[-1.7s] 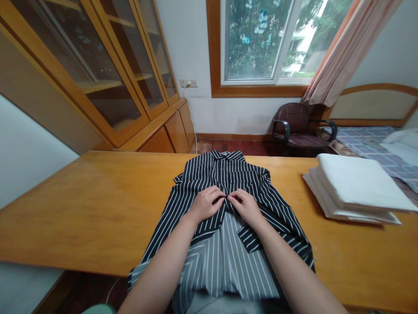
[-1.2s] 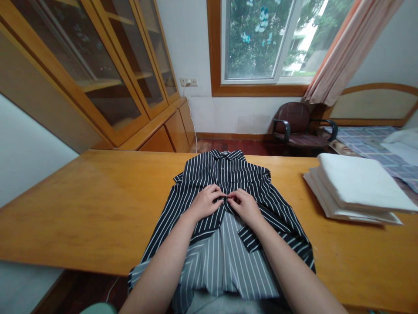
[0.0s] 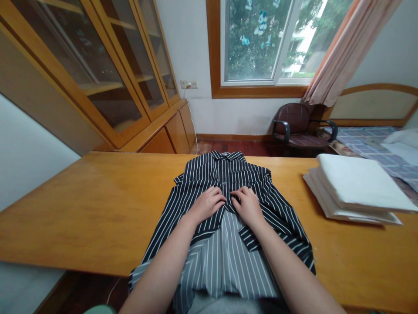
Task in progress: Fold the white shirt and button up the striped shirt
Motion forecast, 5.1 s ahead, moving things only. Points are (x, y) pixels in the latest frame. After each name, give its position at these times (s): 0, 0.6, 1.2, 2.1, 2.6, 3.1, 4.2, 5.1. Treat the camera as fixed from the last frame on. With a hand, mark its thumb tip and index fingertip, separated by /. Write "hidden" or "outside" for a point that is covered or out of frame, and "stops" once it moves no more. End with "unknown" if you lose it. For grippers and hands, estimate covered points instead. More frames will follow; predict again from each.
left hand: (224, 203)/(226, 201) (222, 199)/(224, 201) (217, 192)/(222, 188) (221, 198)/(222, 186) (219, 192)/(220, 180) (215, 185)/(218, 174) (215, 213)/(213, 214) (218, 210)/(220, 207)
right hand: (233, 198)/(231, 194) (233, 198)/(231, 194) (234, 198)/(231, 194) (239, 198)/(235, 194) (254, 199)/(247, 191) (252, 193)/(246, 185) (249, 191)/(249, 194) (240, 214)/(240, 212)

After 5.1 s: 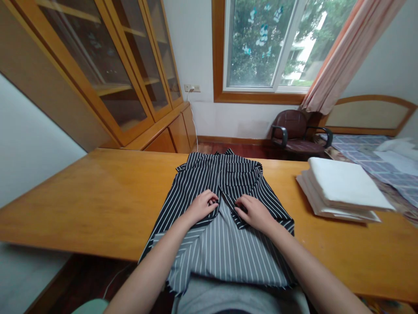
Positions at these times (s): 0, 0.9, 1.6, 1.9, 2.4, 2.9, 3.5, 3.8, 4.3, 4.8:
left hand: (216, 204)/(218, 202) (217, 205)/(219, 203) (218, 204)/(219, 204) (217, 205)/(219, 204) (219, 204)/(218, 206) (226, 201)/(226, 202) stops
right hand: (237, 208)/(237, 206) (232, 202)/(229, 201) (230, 202)/(229, 204) (229, 206)/(226, 204) (228, 205)/(225, 203) (232, 199)/(229, 200) (233, 198)/(230, 197) (231, 201)/(226, 200) stops

